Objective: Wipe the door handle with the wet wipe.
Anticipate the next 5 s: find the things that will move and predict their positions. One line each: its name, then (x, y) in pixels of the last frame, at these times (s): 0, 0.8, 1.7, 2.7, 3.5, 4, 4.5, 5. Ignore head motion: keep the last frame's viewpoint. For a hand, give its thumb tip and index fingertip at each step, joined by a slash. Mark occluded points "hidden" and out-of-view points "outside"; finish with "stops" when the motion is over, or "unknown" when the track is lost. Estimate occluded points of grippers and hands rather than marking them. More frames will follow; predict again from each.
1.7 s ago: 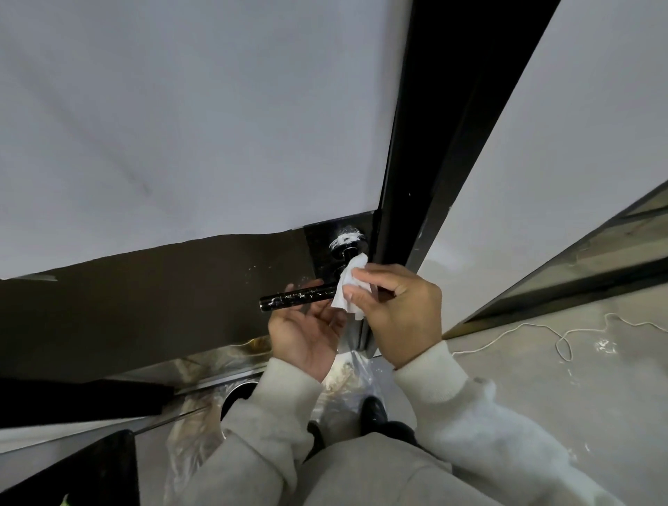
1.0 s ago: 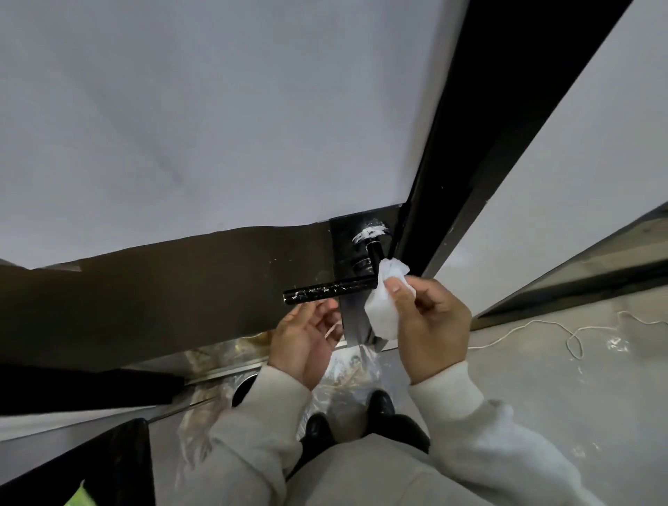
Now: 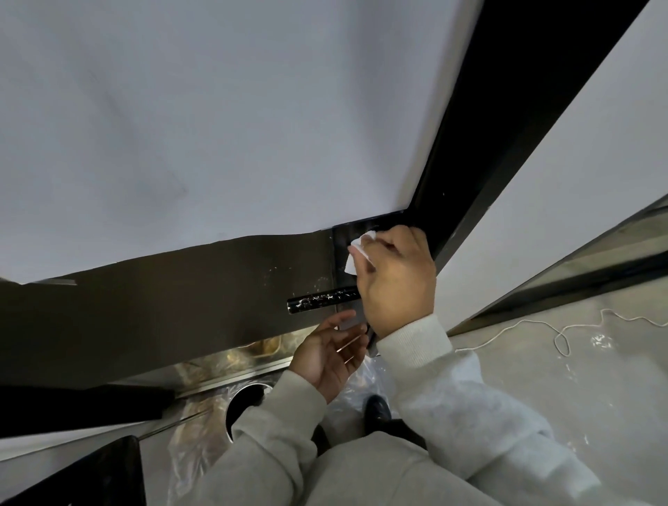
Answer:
white wet wipe: (358, 251) (349, 249) (364, 248) (363, 261) (365, 252) (362, 254) (357, 248) (391, 301)
left hand: (349, 340)/(356, 317) (296, 296)/(317, 296) (330, 298)/(331, 292) stops
right hand: (359, 245)/(368, 246) (356, 244)/(356, 258) (379, 234)/(374, 243) (373, 238)/(375, 252) (370, 242)/(367, 238) (365, 236)/(362, 245) (356, 254)/(359, 240) (397, 294)/(395, 297)

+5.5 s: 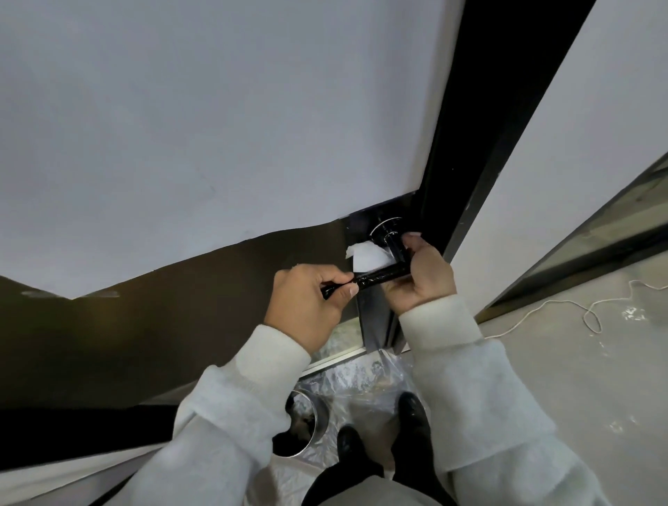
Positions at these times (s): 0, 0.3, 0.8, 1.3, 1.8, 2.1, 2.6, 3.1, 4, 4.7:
white wet wipe: (371, 257) (409, 264) (377, 260) (368, 259) (373, 258) (384, 258) (414, 254) (358, 238) (402, 221) hidden
right hand: (398, 239)/(397, 236) (420, 258)/(415, 257) (373, 276)/(369, 269) (378, 254)/(395, 249) (390, 255)/(397, 245) (401, 261)/(409, 250) (423, 262)/(423, 256) (379, 260)/(368, 257) (407, 235)/(400, 222) (397, 261)/(392, 271)

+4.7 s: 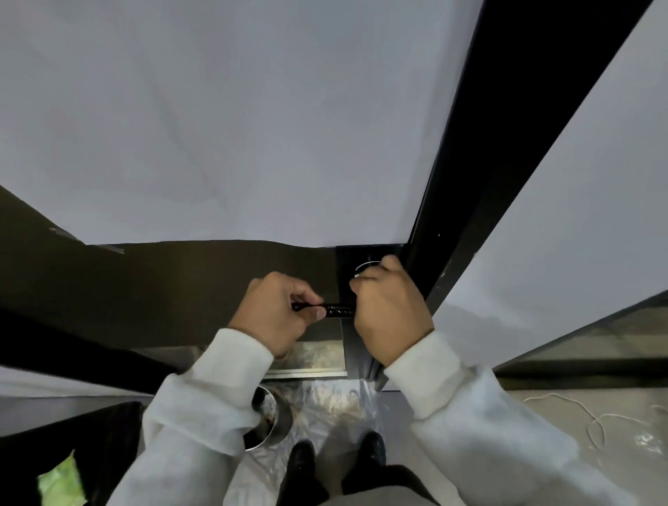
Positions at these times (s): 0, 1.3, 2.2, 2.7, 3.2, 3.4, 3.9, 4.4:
white wet wipe: hidden (320, 322) (361, 290) (357, 286) (381, 296) (374, 290) (376, 279) (369, 283)
left hand: (325, 307)/(323, 307) (229, 349)/(242, 331) (291, 309)/(292, 312) (291, 308)/(293, 312) (287, 310)/(290, 313) (326, 299)/(328, 286) (369, 303)/(360, 307) (364, 306)/(362, 310)
right hand: (368, 302)/(362, 310) (339, 311)/(341, 315) (377, 287)/(369, 292) (378, 282)/(359, 277) (390, 288)/(384, 284) (382, 291)/(386, 285) (376, 275)/(368, 281) (373, 277)/(361, 277)

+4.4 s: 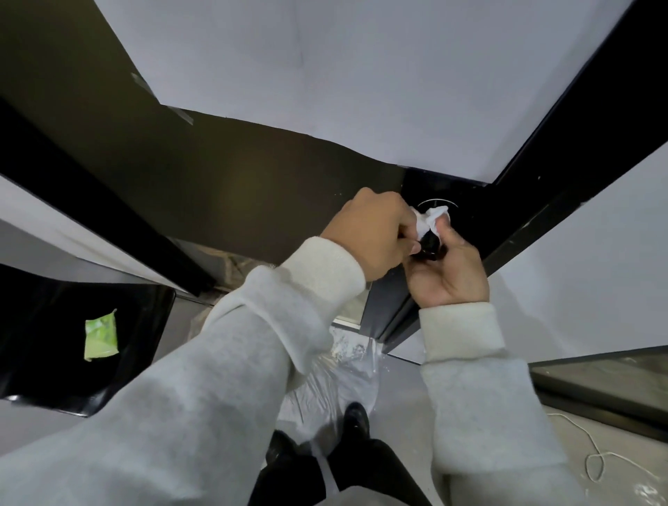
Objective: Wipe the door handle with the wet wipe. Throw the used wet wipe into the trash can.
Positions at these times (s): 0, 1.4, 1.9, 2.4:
white wet wipe: (429, 220) (299, 243) (297, 248) (235, 340)
left hand: (417, 242)/(413, 245) (291, 264)/(297, 252) (264, 294)/(258, 267) (227, 346)/(228, 343)
right hand: (434, 217)/(421, 214) (305, 243)/(314, 248) (321, 248)/(303, 245) (239, 347)/(232, 340)

